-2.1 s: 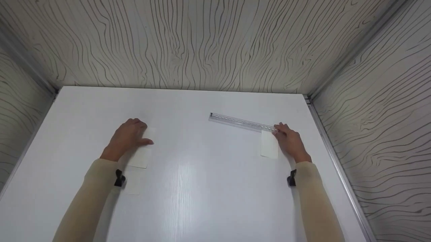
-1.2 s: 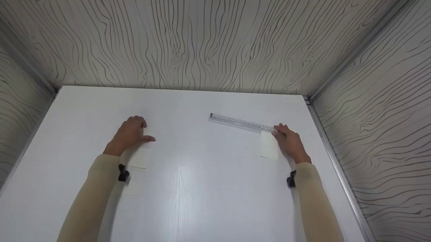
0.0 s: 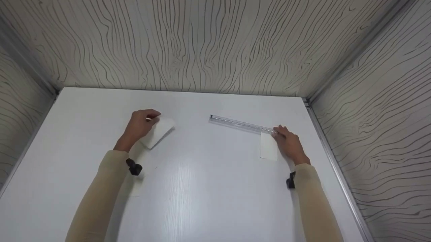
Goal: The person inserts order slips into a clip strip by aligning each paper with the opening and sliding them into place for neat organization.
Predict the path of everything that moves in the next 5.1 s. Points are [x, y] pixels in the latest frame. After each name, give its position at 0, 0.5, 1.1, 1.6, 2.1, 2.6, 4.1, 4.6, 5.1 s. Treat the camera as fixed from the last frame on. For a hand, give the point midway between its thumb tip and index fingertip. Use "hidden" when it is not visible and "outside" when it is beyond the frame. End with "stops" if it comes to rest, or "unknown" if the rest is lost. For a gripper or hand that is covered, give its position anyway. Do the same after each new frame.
white paper order slip: [157, 132] [165, 128] [177, 124] [187, 128] [193, 131] [197, 132] [203, 130] [205, 129] [206, 130]
left hand: [164, 123] [169, 120] [177, 121] [187, 124] [191, 129] [195, 131] [199, 130] stops

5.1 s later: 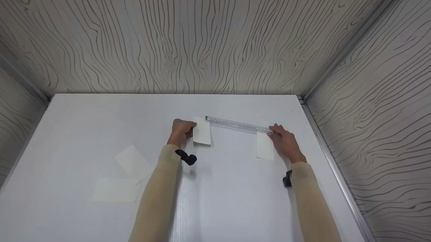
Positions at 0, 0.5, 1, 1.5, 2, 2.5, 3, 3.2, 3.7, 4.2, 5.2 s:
white paper order slip: [202, 131] [204, 132] [206, 132] [208, 132] [209, 132] [210, 133] [212, 133] [212, 133] [214, 134] [215, 134] [222, 134]
left hand: [198, 130] [199, 130] [201, 129] [203, 130] [204, 130] [204, 130] [206, 130] [206, 130] [208, 130] [210, 131] [217, 132]

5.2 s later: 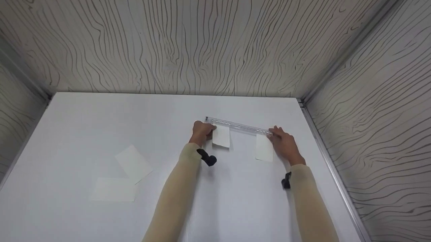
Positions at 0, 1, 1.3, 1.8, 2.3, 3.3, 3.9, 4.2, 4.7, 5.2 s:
white paper order slip: [222, 135] [226, 136] [230, 137] [234, 139] [236, 139] [239, 140] [240, 141] [243, 141] [244, 141] [247, 141]
left hand: [217, 133] [222, 134] [225, 134] [230, 136] [231, 136] [232, 138] [232, 137] [234, 138] [235, 138] [240, 140]

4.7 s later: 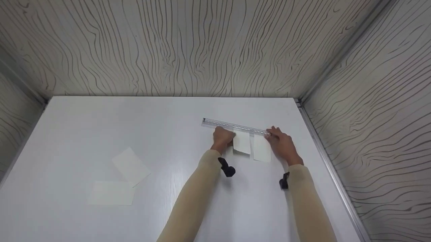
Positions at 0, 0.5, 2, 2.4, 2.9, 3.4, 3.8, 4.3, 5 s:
left hand: [233, 139] [238, 141] [241, 143] [237, 144] [237, 141] [227, 138] [216, 139] [201, 142] [173, 151]

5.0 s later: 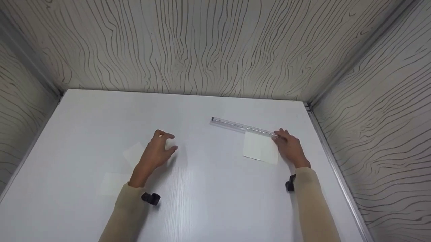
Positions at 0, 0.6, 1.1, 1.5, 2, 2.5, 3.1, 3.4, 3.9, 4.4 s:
white paper order slip: [135, 157] [135, 157] [135, 157] [135, 157] [143, 165] [143, 165] [144, 166] [145, 165] [147, 164] [146, 161]
white paper order slip: [115, 185] [115, 185] [115, 185] [115, 185] [115, 185] [115, 185] [131, 189] [132, 188] [135, 187] [138, 186]
left hand: [181, 147] [166, 156] [158, 165] [153, 169] [155, 171] [154, 171] [156, 172] stops

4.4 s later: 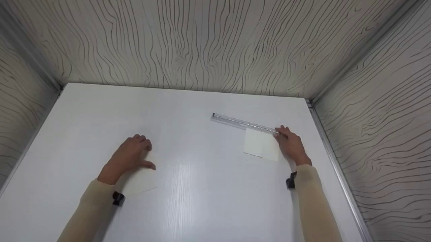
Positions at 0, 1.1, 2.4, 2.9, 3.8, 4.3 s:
white paper order slip: [147, 156] [154, 145] [171, 133] [177, 129] [188, 125] [192, 126]
white paper order slip: [138, 182] [129, 185] stops
left hand: [158, 165] [162, 144] [173, 128] [177, 125] [187, 123] [190, 124]

